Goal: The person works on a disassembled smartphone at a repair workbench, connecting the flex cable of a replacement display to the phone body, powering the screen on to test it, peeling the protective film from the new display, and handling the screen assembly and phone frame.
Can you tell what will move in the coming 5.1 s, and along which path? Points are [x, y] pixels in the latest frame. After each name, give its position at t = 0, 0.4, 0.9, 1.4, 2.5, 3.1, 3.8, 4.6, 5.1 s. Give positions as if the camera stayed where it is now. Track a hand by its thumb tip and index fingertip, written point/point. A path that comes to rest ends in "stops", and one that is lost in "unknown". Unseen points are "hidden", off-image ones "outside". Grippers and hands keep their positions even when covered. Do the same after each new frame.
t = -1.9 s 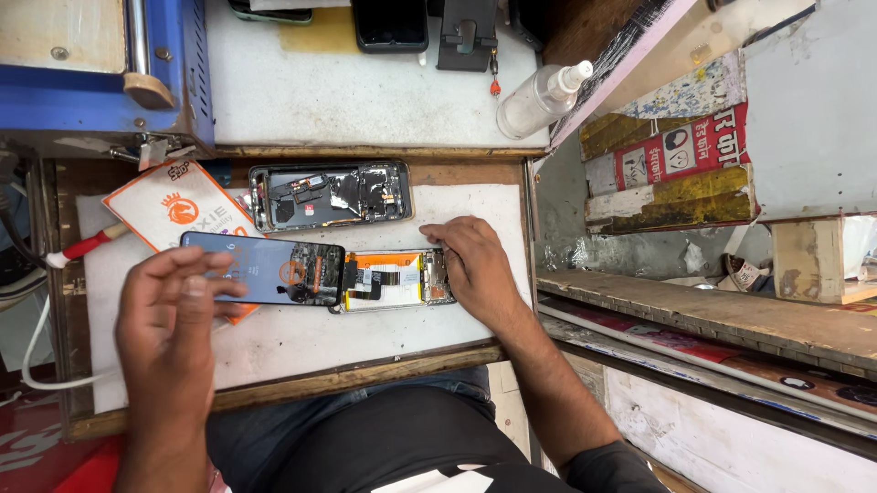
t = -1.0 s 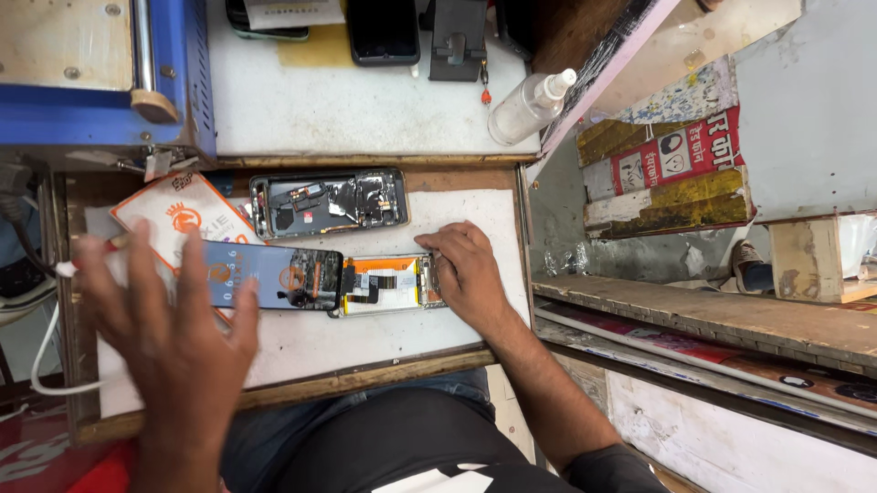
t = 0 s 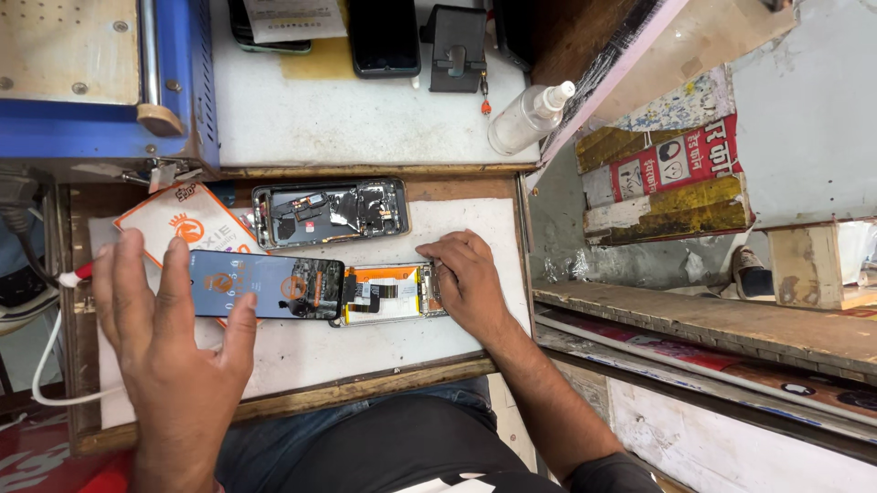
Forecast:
opened phone body with orange-edged battery: [396, 292] [392, 293] [394, 283] [369, 293] [385, 302] [384, 300] [384, 302] [385, 298] [388, 295]
left hand: [246, 306]/[183, 249] [235, 323]/[225, 313] [432, 339]/[430, 282] [409, 342]/[398, 295] [115, 326]/[11, 287] [316, 334]/[275, 271] [333, 316]/[279, 224] [325, 338]/[288, 275] [326, 335]/[291, 274]
right hand: [446, 264]/[422, 249] [445, 265]/[420, 248] [448, 264]/[415, 238] [415, 273]/[379, 256] [433, 277]/[403, 265] [433, 271]/[403, 262] [431, 275]/[401, 266] [432, 271]/[401, 262] [436, 272]/[405, 260]

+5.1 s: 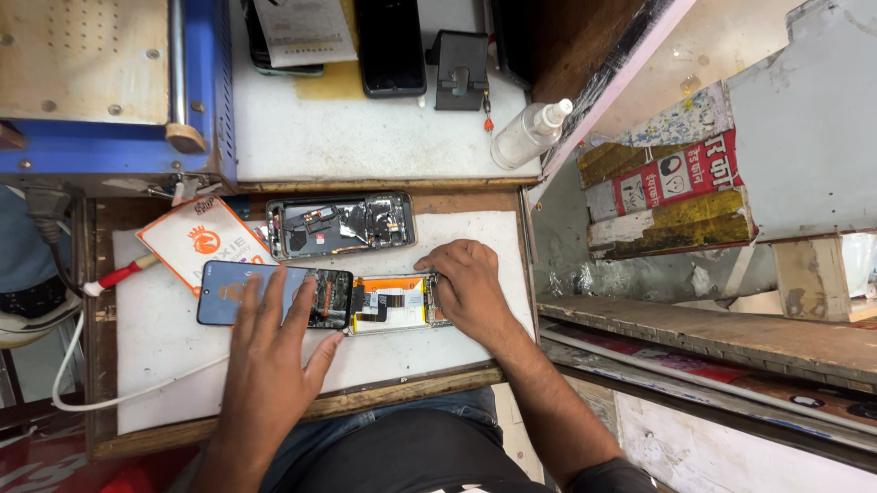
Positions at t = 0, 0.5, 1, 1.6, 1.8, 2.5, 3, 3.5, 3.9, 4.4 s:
opened phone body with orange-edged battery: [403, 303] [409, 303] [419, 297] [421, 300] [417, 299] [420, 295] [419, 290] [409, 298] [399, 301] [396, 301]
left hand: [342, 341]/[311, 279] [302, 326]/[247, 262] [359, 381]/[369, 331] [451, 357]/[447, 300] [425, 363]/[414, 320] [320, 329]/[278, 289] [384, 344]/[365, 304] [413, 345]/[404, 305] [272, 320]/[225, 279] [291, 318]/[295, 302]
right hand: [450, 281]/[420, 269] [454, 273]/[429, 264] [456, 264]/[440, 256] [464, 317]/[439, 264] [452, 315]/[444, 263] [446, 304]/[451, 261] [444, 297]/[451, 256] [461, 298]/[445, 271] [453, 300]/[436, 272] [448, 300]/[431, 272]

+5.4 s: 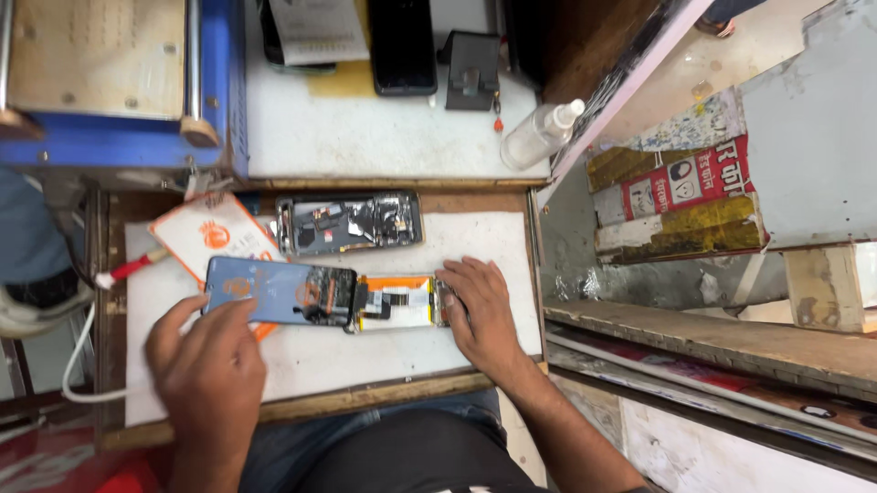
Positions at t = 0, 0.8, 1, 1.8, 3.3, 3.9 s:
left hand: [234, 314]/[247, 293] [425, 350]/[438, 298] [434, 356]/[439, 307] [151, 296]/[55, 279] [265, 312]/[254, 276] [333, 317]/[316, 269]
right hand: [453, 299]/[441, 271] [453, 326]/[445, 270] [446, 323]/[440, 271] [444, 309]/[439, 270] [461, 297]/[457, 264] [460, 298]/[457, 263]

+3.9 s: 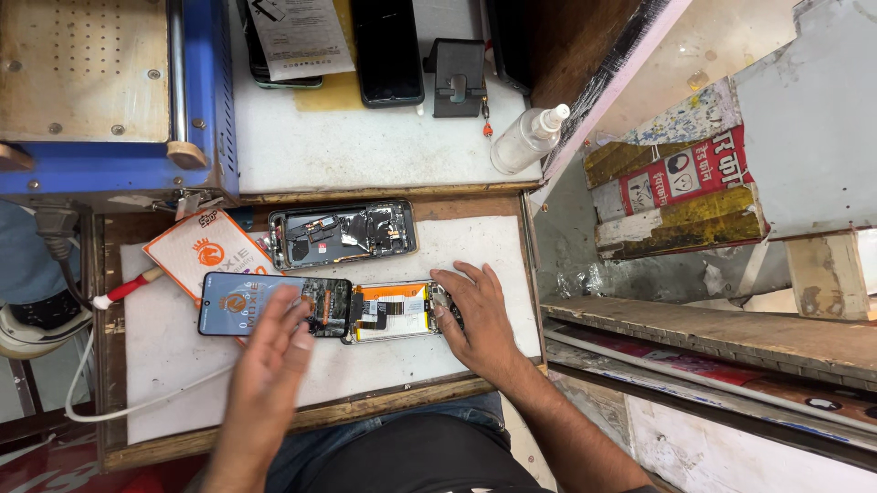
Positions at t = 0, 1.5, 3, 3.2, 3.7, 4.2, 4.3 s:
left hand: [307, 337]/[291, 287] [304, 305]/[296, 268] [104, 357]/[9, 339] [258, 343]/[253, 309] [439, 364]/[434, 331] [378, 328]/[362, 294] [368, 339]/[363, 315]
right hand: [441, 308]/[436, 273] [435, 312]/[429, 278] [441, 311]/[432, 278] [453, 305]/[443, 276] [461, 289]/[449, 262] stops

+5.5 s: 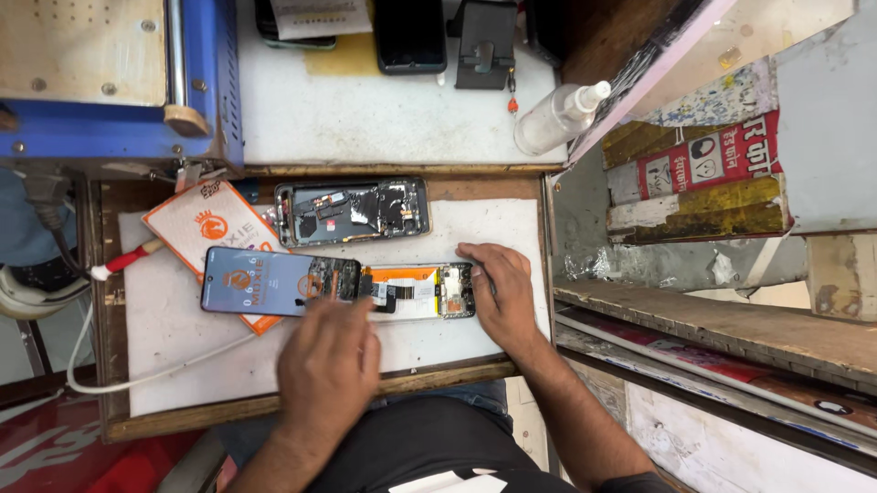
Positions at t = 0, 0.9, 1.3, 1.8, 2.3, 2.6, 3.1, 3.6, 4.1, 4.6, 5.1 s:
opened phone body with orange-edged battery: [417, 290] [409, 293] [409, 295] [404, 295] stops
left hand: [371, 329]/[365, 298] [427, 364]/[438, 310] [443, 343]/[439, 297] [437, 341]/[434, 304] [439, 339]/[437, 301] [439, 339]/[437, 296] [439, 341]/[434, 298] [438, 345]/[432, 304] [357, 334]/[346, 302] [224, 331]/[181, 308] [308, 339]/[288, 310]
right hand: [478, 269]/[463, 247] [470, 276]/[447, 254] [440, 270]/[423, 263] [420, 264]/[417, 260] [422, 262]/[417, 260] [422, 264]/[417, 262] [419, 265]/[415, 261] [422, 270]/[415, 264] [423, 264]/[414, 257] [427, 267]/[417, 260] [436, 269]/[426, 259]

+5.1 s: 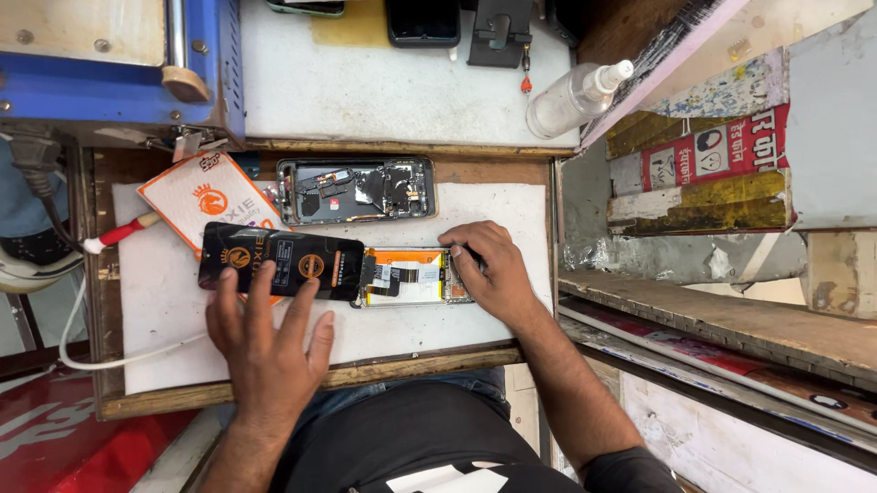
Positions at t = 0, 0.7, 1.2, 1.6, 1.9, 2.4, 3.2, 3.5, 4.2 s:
left hand: [330, 315]/[311, 287] [355, 324]/[336, 284] [302, 310]/[278, 282] [252, 308]/[225, 282] [274, 313]/[253, 287] [259, 318]/[265, 298] [286, 298]/[287, 268] [297, 273]/[301, 246] [302, 316]/[308, 294]

